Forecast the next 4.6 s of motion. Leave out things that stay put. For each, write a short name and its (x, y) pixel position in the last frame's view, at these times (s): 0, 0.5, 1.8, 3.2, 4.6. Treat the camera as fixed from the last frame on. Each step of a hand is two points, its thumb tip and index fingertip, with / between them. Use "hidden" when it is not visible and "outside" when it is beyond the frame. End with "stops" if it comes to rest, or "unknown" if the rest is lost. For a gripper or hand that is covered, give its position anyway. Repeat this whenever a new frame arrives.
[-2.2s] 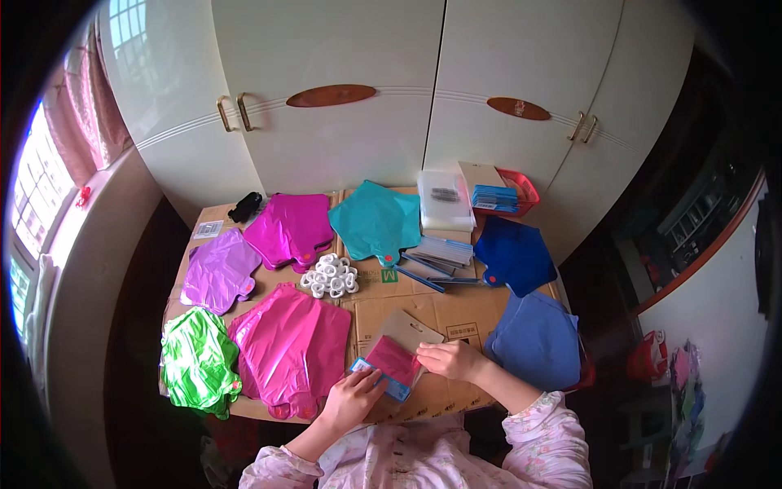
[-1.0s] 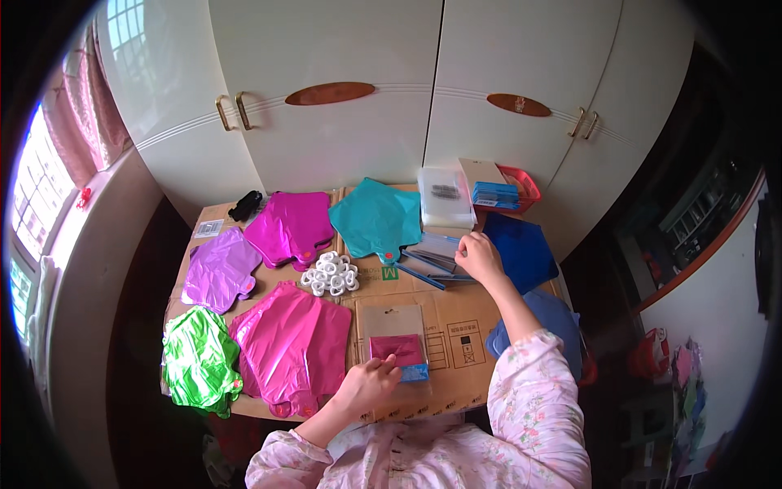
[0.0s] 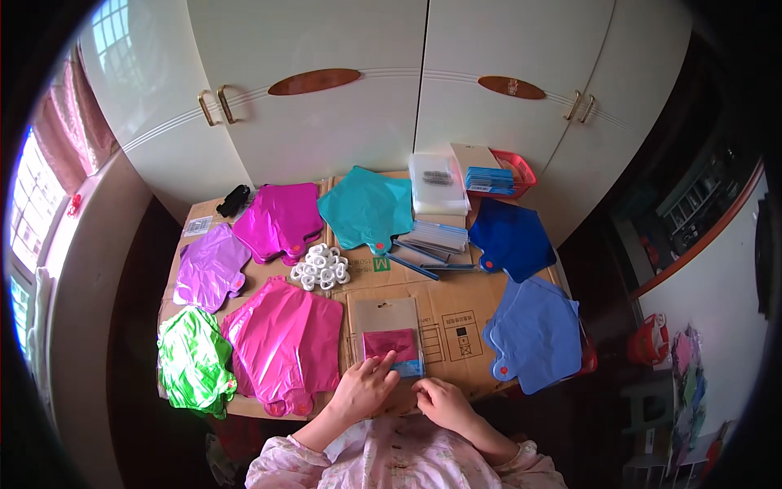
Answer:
clear packet with pink balloons and card: (389, 337) (389, 338) (386, 339) (386, 341) (415, 339)
left hand: (386, 385)/(386, 377) (385, 388)/(390, 372) (421, 394)/(417, 386) (356, 404)/(359, 387) (385, 375)/(387, 367)
right hand: (418, 394)/(414, 383) (420, 395)/(421, 374) (433, 368)/(414, 364) (419, 380)/(422, 370) (444, 374)/(437, 375)

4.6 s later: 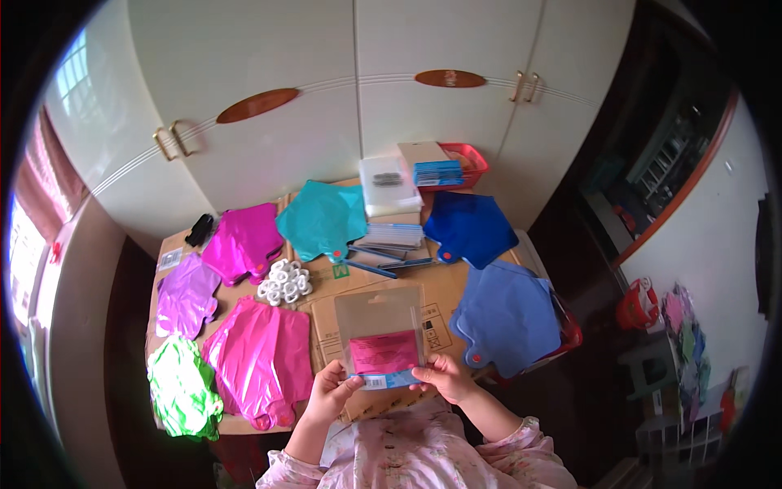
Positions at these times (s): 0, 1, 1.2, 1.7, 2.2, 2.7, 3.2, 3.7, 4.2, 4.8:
clear packet with pink balloons and card: (381, 339) (560, 318) (560, 314) hidden hidden hidden hidden hidden hidden hidden
left hand: (358, 377)/(358, 369) (359, 376)/(368, 377) (355, 379)/(363, 379) (325, 442)/(337, 442) (275, 447)/(273, 447) (274, 452)/(270, 446) (214, 452)/(206, 449) (260, 404)/(255, 397) (255, 408)/(246, 389) (261, 394)/(254, 391)
right hand: (414, 369)/(409, 371) (577, 332)/(575, 332) (566, 324)/(563, 324) (590, 312)/(587, 313) (475, 328)/(469, 321) (265, 418)/(258, 405) (259, 403)/(264, 398) (262, 390)/(267, 383) (261, 393)/(267, 381) (260, 381)/(258, 381)

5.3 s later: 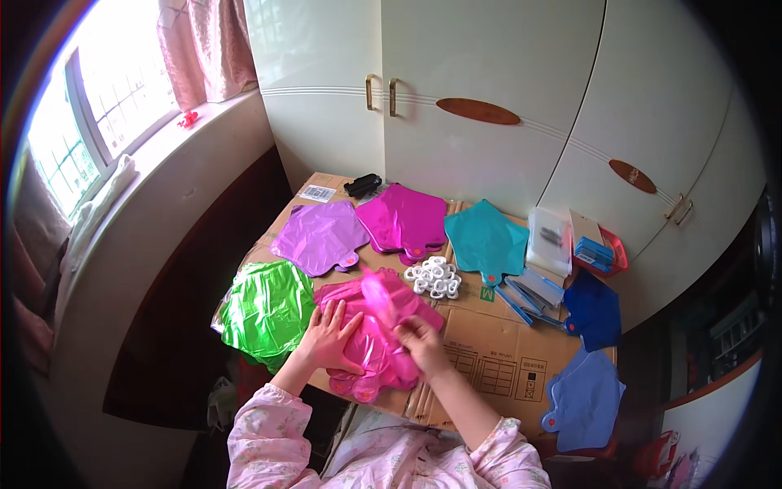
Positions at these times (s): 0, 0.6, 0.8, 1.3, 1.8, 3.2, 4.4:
pink star foil balloon: (396, 308) (555, 299) (523, 322) (508, 367) (523, 373) (547, 378) (547, 378)
left hand: (360, 372)/(357, 312) (357, 374)/(355, 310) (354, 364)/(352, 310) (452, 382)/(469, 360) (482, 380)/(500, 360) (512, 418)/(541, 379) (542, 399)/(565, 386)
right hand: (397, 328)/(394, 324) (568, 347)/(565, 330) (484, 390)/(483, 384) (439, 417)/(448, 400) (549, 398)/(563, 393) (558, 394)/(563, 391) (555, 394)/(567, 396)

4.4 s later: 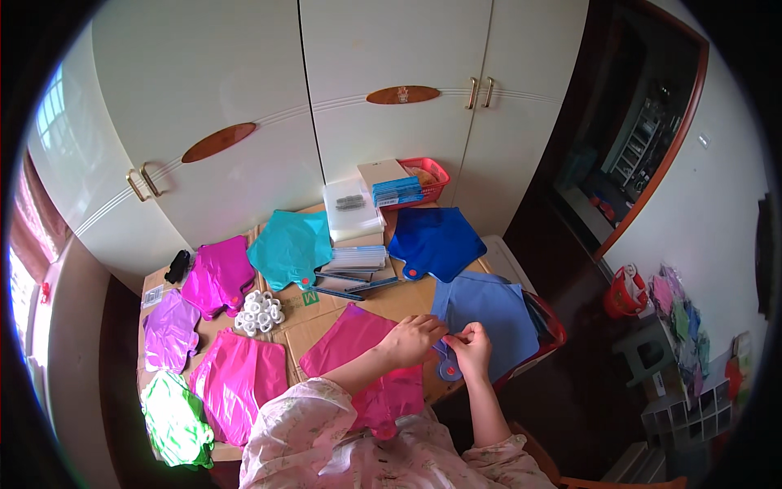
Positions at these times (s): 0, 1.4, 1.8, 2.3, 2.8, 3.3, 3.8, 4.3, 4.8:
light blue star foil balloon: (487, 320) (612, 264) (462, 222) (441, 241) (439, 236) (441, 233) (459, 258) (518, 159) (294, 211)
dark blue star foil balloon: (435, 242) (435, 242) (435, 242) (435, 242) (398, 246) (411, 248) (432, 234) (511, 137) (248, 207)
left hand: (432, 353)/(446, 328) (446, 356)/(461, 343) (430, 350)/(441, 335) (375, 274)/(376, 265) (386, 260)/(385, 253) (402, 260)/(405, 239) (408, 273)/(416, 260) (406, 267)/(412, 255) (263, 279)/(264, 276)
right hand: (447, 338)/(461, 332) (613, 235)/(615, 232) (419, 237)/(418, 234) (395, 256)/(401, 255) (403, 248)/(408, 247) (410, 241)/(412, 243) (452, 220)/(451, 221) (518, 150)/(510, 145) (289, 258)/(288, 259)

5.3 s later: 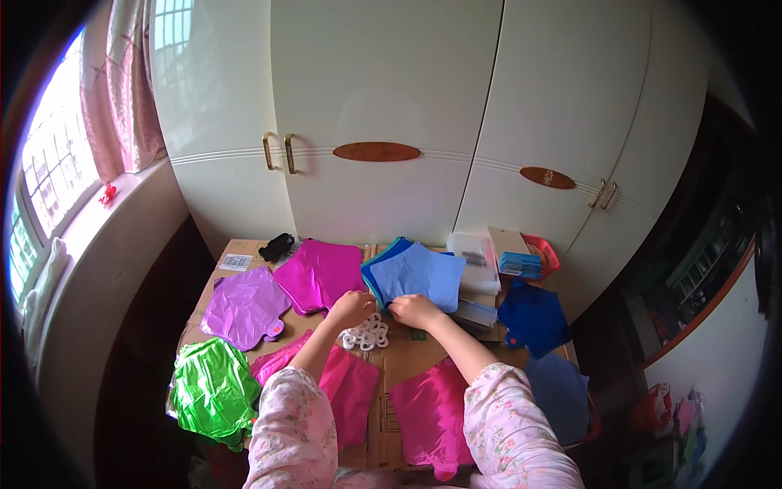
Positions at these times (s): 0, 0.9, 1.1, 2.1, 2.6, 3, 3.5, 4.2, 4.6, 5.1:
light blue star foil balloon: (420, 275) (418, 276) (420, 277) (474, 184) (332, 269) (334, 270) (337, 267) (406, 252) (269, 217) (260, 298)
dark blue star foil balloon: (384, 258) (385, 254) (388, 253) (456, 164) (272, 271) (264, 271) (271, 255) (239, 227) (218, 207) (183, 308)
magenta star foil balloon: (320, 274) (320, 274) (320, 274) (320, 274) (320, 274) (306, 303) (299, 290) (391, 208) hidden hidden
left hand: (373, 305)/(374, 302) (377, 305)/(381, 302) (380, 306)/(381, 303) (382, 299)/(374, 278) (292, 316)/(294, 315) (295, 313)/(296, 308) (309, 306)/(310, 300) (318, 307)/(310, 287) (259, 323)/(251, 309) (242, 341)/(235, 333)
right hand: (394, 314)/(394, 309) (395, 299)/(395, 294) (392, 301)/(393, 295) (438, 201)/(428, 193) (310, 307)/(314, 306) (312, 302)/(315, 302) (316, 294)/(321, 293) (420, 186)/(421, 186) (258, 261)/(255, 262) (256, 346)/(258, 342)

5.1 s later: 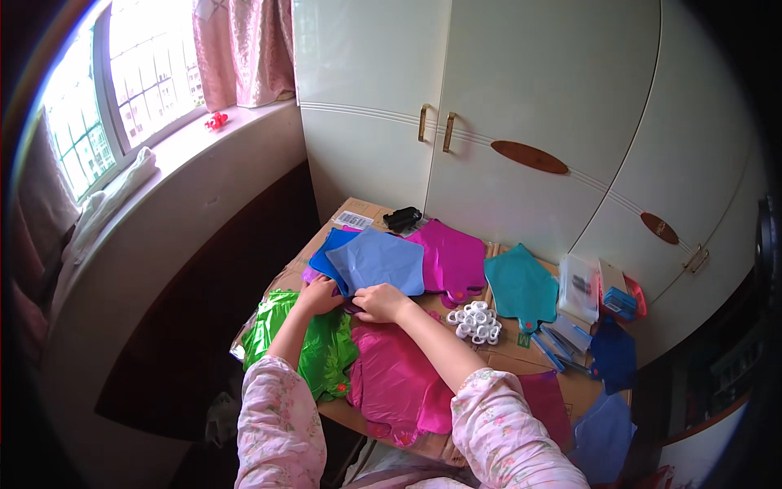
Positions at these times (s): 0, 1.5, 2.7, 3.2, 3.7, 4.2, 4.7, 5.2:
light blue star foil balloon: (379, 263) (381, 265) (366, 252) (314, 336) (311, 339) stops
dark blue star foil balloon: (329, 252) (331, 254) (342, 224) (259, 341) stops
lilac star foil balloon: (313, 276) (346, 297) (367, 232) (365, 267) (364, 298) (363, 325) stops
left hand: (342, 300)/(335, 290) (340, 301)/(322, 289) (310, 345)/(300, 314) (287, 357)/(283, 329) (253, 366)/(242, 353) (288, 404)/(284, 395) (284, 383)/(273, 378) (278, 378)/(256, 363)
right hand: (359, 309)/(362, 306) (359, 302)/(359, 298) (337, 301)/(329, 296) (314, 393)/(315, 388) (313, 401)/(316, 394) (307, 387)/(305, 385) stops

